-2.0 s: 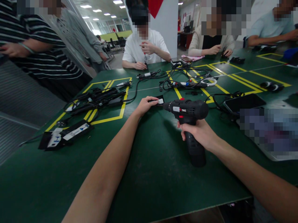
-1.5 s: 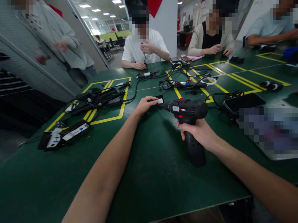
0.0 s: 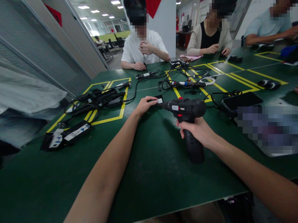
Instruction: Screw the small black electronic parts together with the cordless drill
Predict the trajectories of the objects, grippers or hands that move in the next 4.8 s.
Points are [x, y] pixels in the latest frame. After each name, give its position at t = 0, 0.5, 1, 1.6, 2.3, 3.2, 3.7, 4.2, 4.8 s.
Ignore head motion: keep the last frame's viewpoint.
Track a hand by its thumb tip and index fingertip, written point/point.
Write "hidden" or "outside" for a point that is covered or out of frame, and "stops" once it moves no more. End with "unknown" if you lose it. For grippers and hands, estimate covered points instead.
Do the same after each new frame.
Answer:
black cordless drill: [189, 120] [188, 119] [188, 119] [188, 118] [186, 118] [178, 113] [184, 114] stops
right hand: [179, 125]/[178, 125] [179, 126]/[178, 125] [179, 125]/[177, 124] [178, 125]/[177, 123] [176, 124]/[175, 124] [170, 119]/[171, 119] [174, 119]/[174, 119] stops

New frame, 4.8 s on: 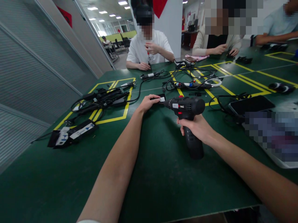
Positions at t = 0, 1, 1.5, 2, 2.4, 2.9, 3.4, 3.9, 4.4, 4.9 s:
black cordless drill: [189, 116] [188, 117] [189, 116] [189, 116] [189, 116] [190, 116] [189, 116] [189, 116] [189, 116] [191, 125]
right hand: [178, 123]/[178, 122] [178, 123]/[179, 123] [179, 123]/[179, 122] [178, 123]/[179, 122] [179, 123]/[178, 122] [179, 123]/[178, 121] [180, 123]/[178, 121] [179, 123]/[178, 122] [179, 122]/[178, 121] [182, 123]/[180, 115]

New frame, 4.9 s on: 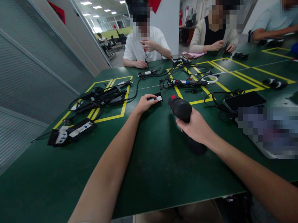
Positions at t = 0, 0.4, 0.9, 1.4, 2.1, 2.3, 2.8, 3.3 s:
black cordless drill: [186, 121] [180, 131] [180, 137] [170, 141] [164, 143] stops
small black electronic part with white label: [156, 98] [153, 114] [155, 112] [157, 107] [157, 108] [157, 108] [154, 108] [158, 108]
left hand: [157, 101]/[157, 98] [156, 118]/[156, 113] [158, 114]/[158, 110] [160, 109]/[160, 106] [159, 112]/[162, 105] [159, 111]/[161, 106] [157, 109]/[158, 101] [161, 113]/[160, 100]
right hand: [177, 120]/[176, 111] [177, 133]/[178, 112] [171, 137]/[180, 116] [165, 134]/[174, 118] [159, 105]/[157, 104] [160, 105]/[158, 104] [158, 105]/[154, 98] [163, 100]/[157, 99]

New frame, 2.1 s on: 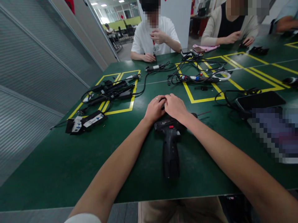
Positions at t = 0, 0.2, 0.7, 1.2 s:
right hand: [167, 101]/[165, 100] [168, 101]/[166, 100] [166, 100]/[162, 94] [171, 95]/[165, 95]

